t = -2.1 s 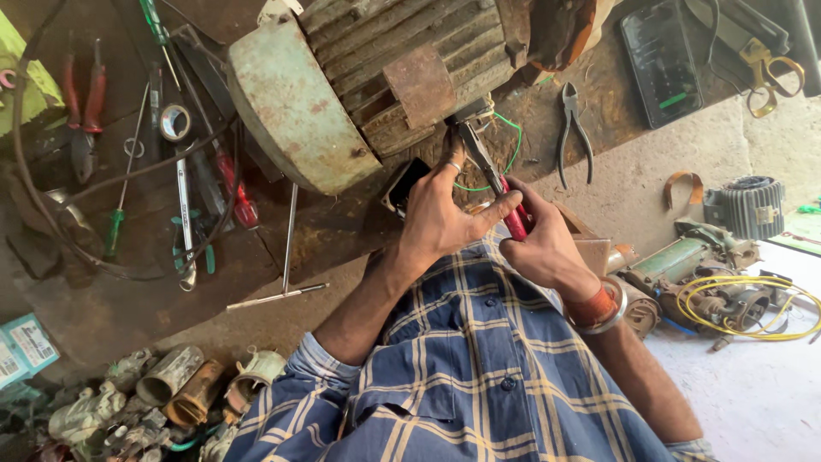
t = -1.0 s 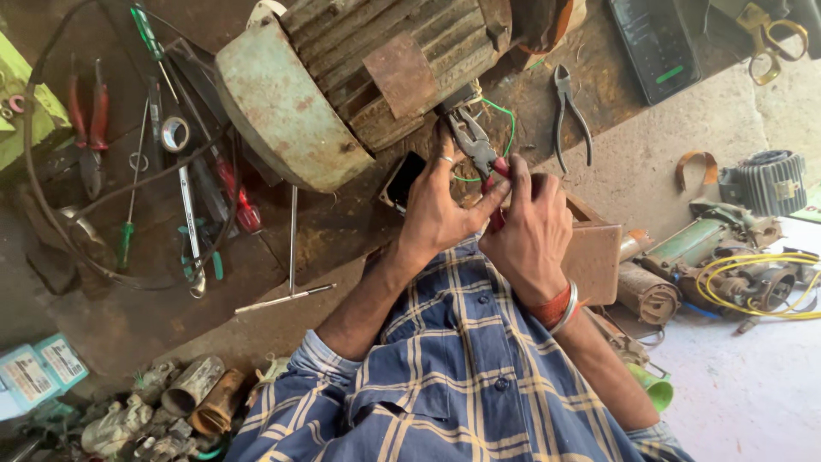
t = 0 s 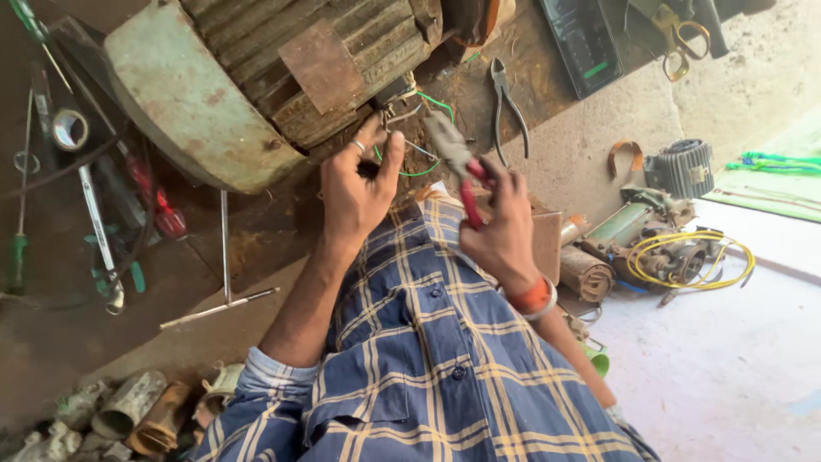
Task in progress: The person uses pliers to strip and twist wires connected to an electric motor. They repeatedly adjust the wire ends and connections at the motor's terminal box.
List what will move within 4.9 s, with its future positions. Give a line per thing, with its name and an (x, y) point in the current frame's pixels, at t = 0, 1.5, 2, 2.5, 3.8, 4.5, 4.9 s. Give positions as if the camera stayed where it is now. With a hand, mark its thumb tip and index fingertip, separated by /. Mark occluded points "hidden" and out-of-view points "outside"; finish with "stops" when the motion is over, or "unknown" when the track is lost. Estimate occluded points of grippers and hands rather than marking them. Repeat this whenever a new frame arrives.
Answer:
red-handled combination pliers: (460, 162) (505, 87) stops
grey motor lead wires: (410, 131) (401, 158) (396, 162) (390, 129) (379, 145) stops
left hand: (409, 141)/(378, 114) (379, 142)/(368, 137) (381, 137)/(371, 128) (400, 134)/(387, 120) (423, 234)/(377, 258) (570, 366)/(516, 346) (553, 363)/(511, 329)
right hand: (468, 214)/(485, 161) (419, 174)/(417, 161) (429, 172)/(436, 161) (439, 170)/(434, 172) (577, 94)/(609, 50) (515, 101)/(518, 92) (535, 81)/(535, 71)

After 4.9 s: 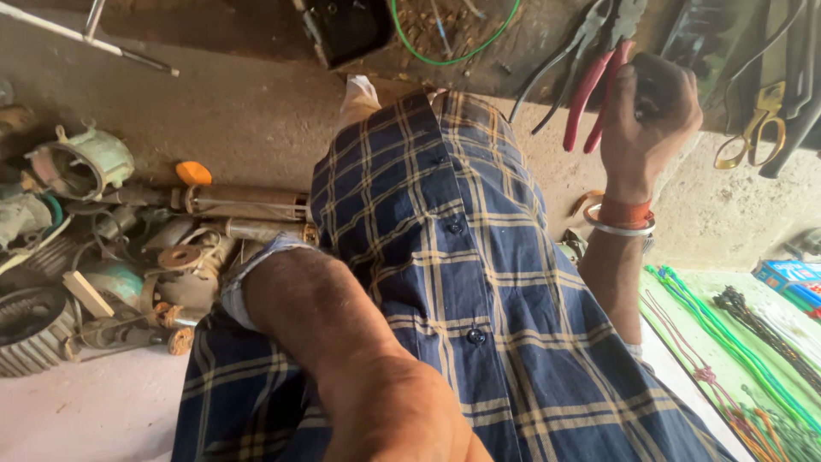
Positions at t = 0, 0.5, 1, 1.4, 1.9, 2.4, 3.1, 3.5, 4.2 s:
black square terminal box cover: (349, 28) (349, 28) (373, 11) (389, 26) (342, 56) (419, 36) (458, 53) (535, 74) (584, 77)
left hand: (487, 380)/(474, 319) (428, 261)/(423, 183) (314, 19)/outside (327, 3)/outside (342, 0)/outside outside (392, 8)/outside (372, 3)/outside (290, 38)/(279, 27)
right hand: (627, 70)/(636, 59) (561, 44)/(570, 36) (397, 51)/outside (383, 79)/outside (337, 104)/outside (394, 90)/outside (431, 96)/outside (492, 121)/(592, 40) (524, 56)/(599, 13)

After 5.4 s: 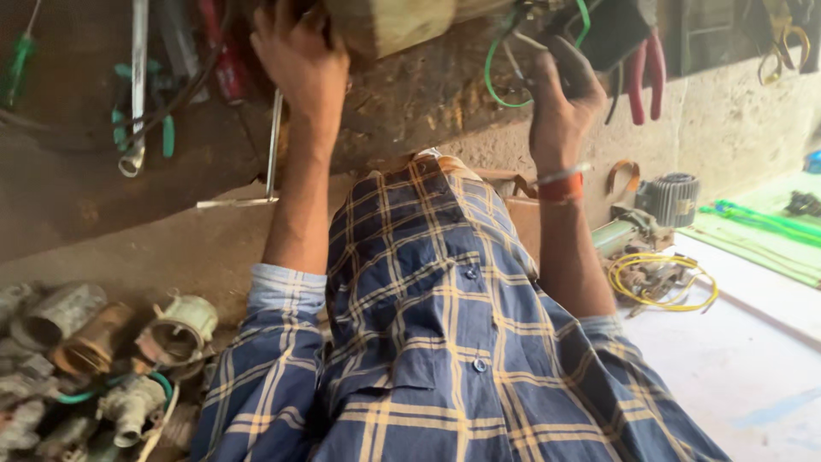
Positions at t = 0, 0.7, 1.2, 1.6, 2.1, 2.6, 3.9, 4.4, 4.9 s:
grey motor lead wires: (518, 51) (556, 27) (592, 17) (580, 25) (545, 18) (537, 12) (534, 38) (536, 44) (521, 52)
left hand: (333, 27)/(323, 8) (487, 64)/(485, 82) (548, 31)/(537, 16) (506, 60)/(501, 46) (526, 39)/(519, 20) (525, 23)/(518, 4) (446, 97)/(449, 95) (489, 73)/(484, 65) (447, 94)/(453, 79)
right hand: (541, 63)/(548, 45) (524, 42)/(537, 25) (543, 41)/(556, 20) (540, 45)/(557, 26) (528, 33)/(522, 45) (519, 36)/(524, 27) (514, 62)/(538, 24) (537, 31)/(536, 24) (532, 28)/(518, 36)

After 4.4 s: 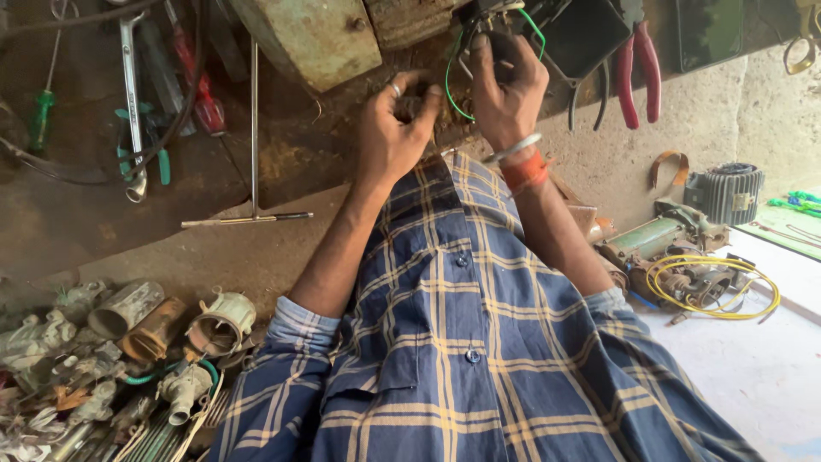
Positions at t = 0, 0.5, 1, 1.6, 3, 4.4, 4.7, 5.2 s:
left hand: (437, 89)/(436, 80) (407, 110)/(414, 94) (409, 115)/(416, 91) (386, 99)/(415, 85) (377, 111)/(381, 97) (362, 127)/(361, 119) (395, 121)/(403, 114) (419, 72)/(432, 89)
right hand: (484, 40)/(487, 31) (486, 35)/(477, 43) (485, 44)/(486, 35) (470, 39)/(464, 44) (488, 49)/(502, 34) (482, 47)/(490, 28) (511, 31)/(501, 55) (467, 91)/(475, 78)

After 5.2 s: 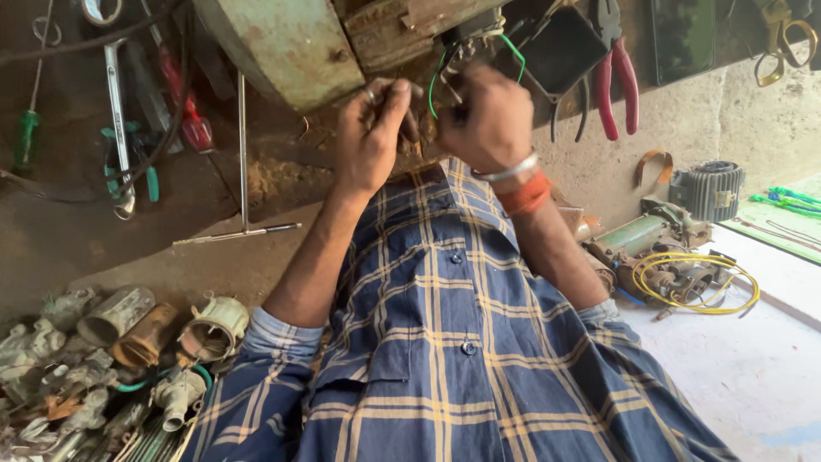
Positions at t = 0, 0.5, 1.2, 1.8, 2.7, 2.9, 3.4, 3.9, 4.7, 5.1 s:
red-handled combination pliers: (613, 56) (613, 56) (606, 56) (496, 117) (487, 129) (479, 115) (486, 116) (489, 106) (485, 112) (479, 119)
grey motor lead wires: (452, 82) (452, 82) (446, 77) hidden hidden hidden hidden hidden hidden (457, 51)
left hand: (403, 91)/(416, 105) (431, 90)/(449, 98) (440, 43)/(450, 51) (449, 69)/(468, 72) (459, 85)/(481, 68) (452, 78)/(474, 59) (459, 78)/(478, 52) (462, 78)/(474, 57) (462, 75)/(463, 56) (453, 83)/(471, 70)
right hand: (450, 107)/(457, 95) (511, 91)/(514, 85) (606, 106)/(601, 93) (513, 194)/(513, 135) (491, 209)/(493, 147) (479, 199)/(493, 137) (489, 187)/(531, 114) (490, 183)/(512, 111) (492, 187)/(496, 121) (478, 196)/(518, 120)

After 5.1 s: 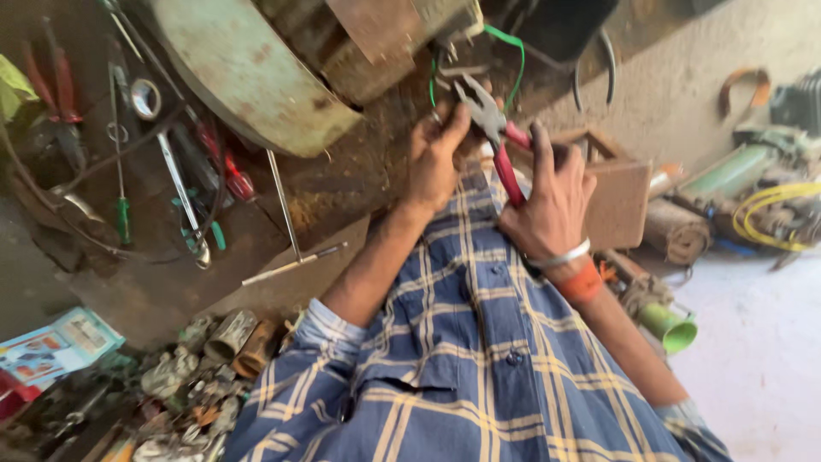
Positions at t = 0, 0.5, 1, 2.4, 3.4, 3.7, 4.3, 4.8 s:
red-handled combination pliers: (495, 131) (490, 121) (485, 119) (485, 120) (485, 118) (486, 121) (490, 126) (594, 30)
grey motor lead wires: (459, 72) hidden hidden hidden hidden hidden hidden (426, 85)
left hand: (461, 104)/(478, 85) (452, 94)/(467, 74) (453, 98)/(466, 75) (447, 99)/(464, 70) (452, 96)/(476, 77) (456, 97)/(476, 81) (465, 103)/(469, 88) (414, 96)/(405, 72)
right hand: (511, 204)/(537, 123) (508, 187)/(534, 107) (508, 189)/(514, 112) (502, 184)/(527, 109) (502, 189)/(515, 114) (501, 183)/(508, 112) (516, 183)/(522, 113) (599, 109)/(615, 36)

